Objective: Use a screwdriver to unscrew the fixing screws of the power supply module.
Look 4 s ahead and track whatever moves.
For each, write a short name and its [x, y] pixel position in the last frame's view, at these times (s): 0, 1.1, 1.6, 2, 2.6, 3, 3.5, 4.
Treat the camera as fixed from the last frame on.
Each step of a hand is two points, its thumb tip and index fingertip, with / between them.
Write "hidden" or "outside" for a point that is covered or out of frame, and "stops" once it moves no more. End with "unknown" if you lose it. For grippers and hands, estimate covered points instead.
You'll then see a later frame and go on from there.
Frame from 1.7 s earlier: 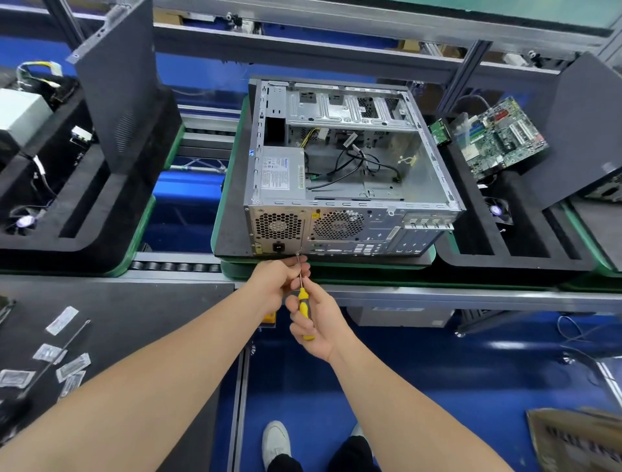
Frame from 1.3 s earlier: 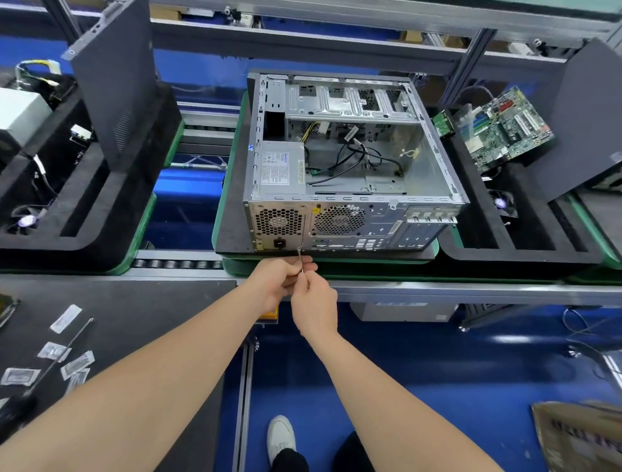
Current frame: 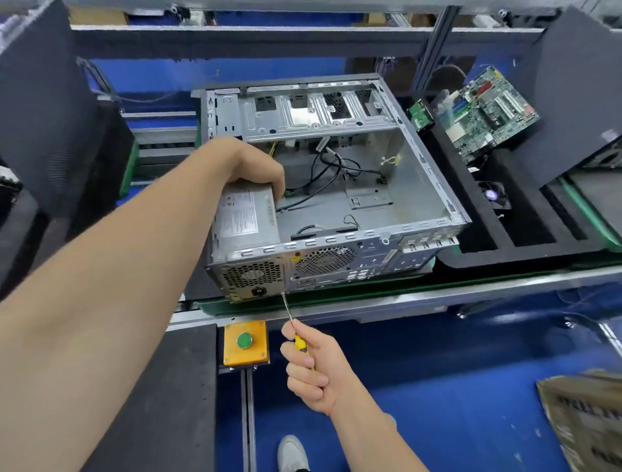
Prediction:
yellow and black screwdriver: [299, 340] [296, 354] [299, 338] [291, 319] [290, 318] [289, 317] [298, 344] hidden
left hand: [276, 207]/[261, 214] [281, 203]/[269, 208] [278, 200]/[262, 202] [281, 198]/[272, 202] [286, 195]/[273, 202] [281, 197]/[269, 202] [284, 192]/[271, 201] [277, 184]/[260, 192]

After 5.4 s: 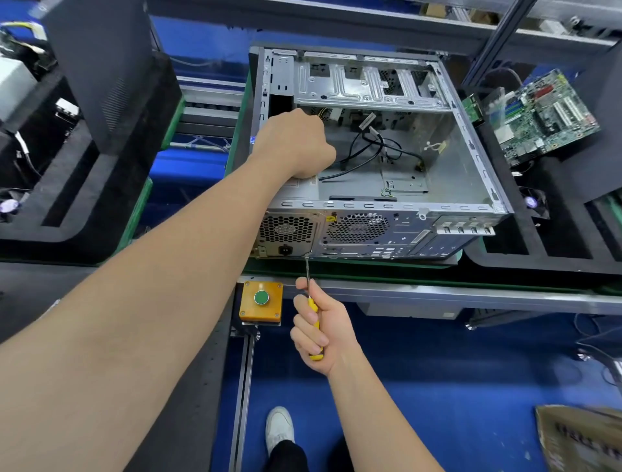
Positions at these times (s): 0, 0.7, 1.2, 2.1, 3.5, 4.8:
left hand: [320, 147]/[304, 151] [320, 147]/[303, 152] [320, 148]/[302, 152] [321, 149]/[303, 156] [300, 285]/[310, 290] [307, 268]/[316, 264]
right hand: [306, 286]/[291, 290] [320, 290]/[299, 300] [310, 287]/[301, 295] [316, 295]/[297, 297] [322, 294]/[310, 304] [311, 295]/[306, 308]

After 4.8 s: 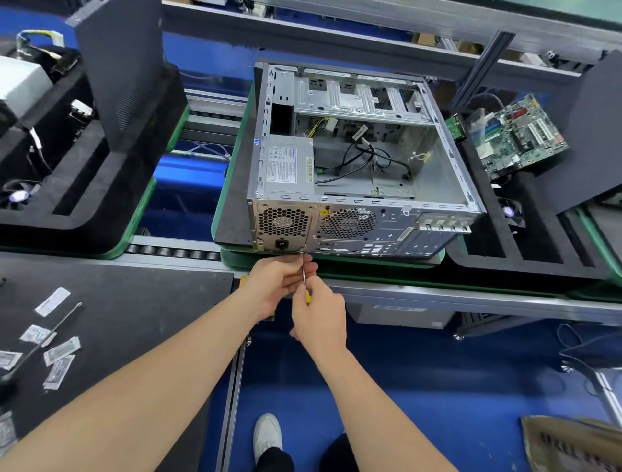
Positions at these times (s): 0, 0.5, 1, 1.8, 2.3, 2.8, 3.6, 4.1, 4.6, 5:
yellow and black screwdriver: [308, 296] [310, 301] [304, 297] [309, 299] [305, 297] [305, 278] [306, 297] [306, 302] stops
right hand: [304, 287]/[300, 299] [306, 280]/[294, 296] [298, 283]/[291, 294] [307, 278]/[293, 291] [300, 282]/[289, 288] [306, 280]/[305, 290] [298, 279]/[289, 283] [305, 281]/[289, 287] [307, 283]/[294, 293] [306, 283]/[291, 292]

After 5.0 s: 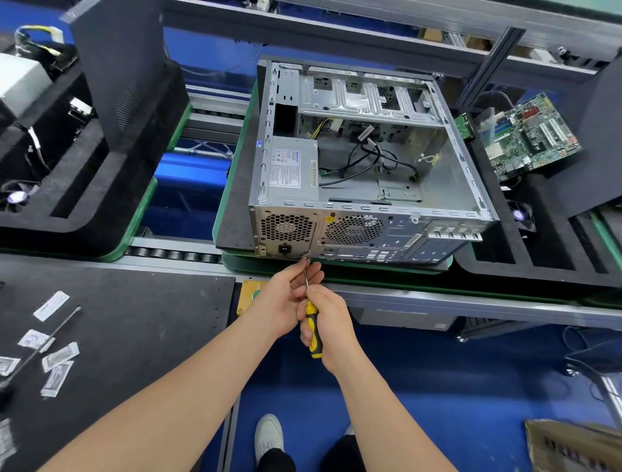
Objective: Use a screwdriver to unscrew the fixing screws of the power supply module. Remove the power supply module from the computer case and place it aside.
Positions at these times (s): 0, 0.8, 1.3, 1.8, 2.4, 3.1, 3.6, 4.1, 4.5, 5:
yellow and black screwdriver: [311, 310] [316, 311] [330, 301] [428, 313] [550, 239] [490, 244] [496, 248] [515, 246] [502, 242] [502, 242]
left hand: [309, 261]/[317, 265] [308, 259]/[316, 263] [307, 261]/[315, 266] [403, 294]/[425, 299] [525, 232]/[535, 241] [499, 215]/[499, 219] [495, 250]/[497, 238] [506, 222]/[504, 212] [498, 134]/[513, 125] [272, 136]/[252, 134]
right hand: [309, 290]/[294, 299] [314, 292]/[300, 304] [314, 290]/[315, 305] [412, 292]/[408, 291] [529, 224]/[524, 230] [496, 233]/[490, 233] [493, 240]/[502, 250] [537, 225]/[537, 239] [521, 130]/[514, 148] [297, 127]/[307, 152]

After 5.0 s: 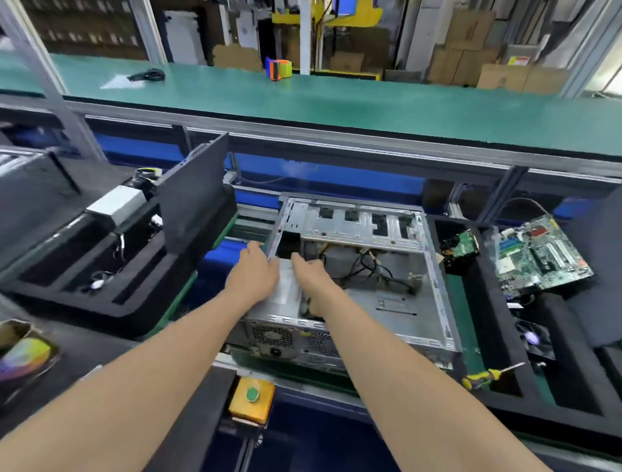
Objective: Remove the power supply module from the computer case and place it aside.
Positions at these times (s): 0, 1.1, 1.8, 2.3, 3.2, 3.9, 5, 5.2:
grey power supply with cables: [285, 290] [291, 291] [289, 292] [288, 290] [288, 284] [290, 284] [292, 274] [291, 276]
left hand: [272, 259]/[260, 255] [276, 256]/[262, 262] [277, 259]/[264, 262] [280, 257]/[264, 255] [285, 252]/[261, 246] [286, 256]/[262, 257] [291, 249]/[259, 258] [291, 249]/[259, 257]
right hand: [293, 252]/[306, 267] [284, 252]/[285, 268] [283, 253]/[287, 272] [288, 250]/[289, 262] [291, 248]/[291, 260] [285, 241]/[287, 270] [282, 303]/[307, 240] [279, 305]/[293, 242]

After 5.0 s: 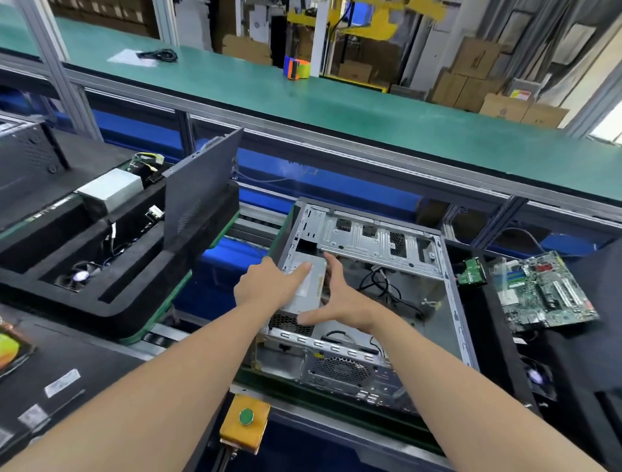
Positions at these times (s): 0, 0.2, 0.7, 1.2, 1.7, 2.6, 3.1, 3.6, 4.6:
grey power supply with cables: [306, 291] [306, 293] [304, 291] [313, 291] [317, 288] [356, 312] [390, 304] [427, 309] [460, 306]
left hand: [309, 263]/[269, 268] [308, 263]/[270, 267] [303, 263]/[274, 270] [295, 261]/[273, 268] [304, 265]/[282, 257] [288, 275]/[311, 260] [330, 299]/[341, 306] [367, 286]/[374, 290] [418, 214]/[434, 223]
right hand: [297, 324]/[323, 255] [294, 326]/[311, 256] [296, 319]/[317, 274] [319, 319]/[329, 269] [323, 317]/[331, 258] [348, 325]/[357, 271] [381, 321]/[388, 252] [422, 311]/[430, 241] [462, 313]/[462, 239]

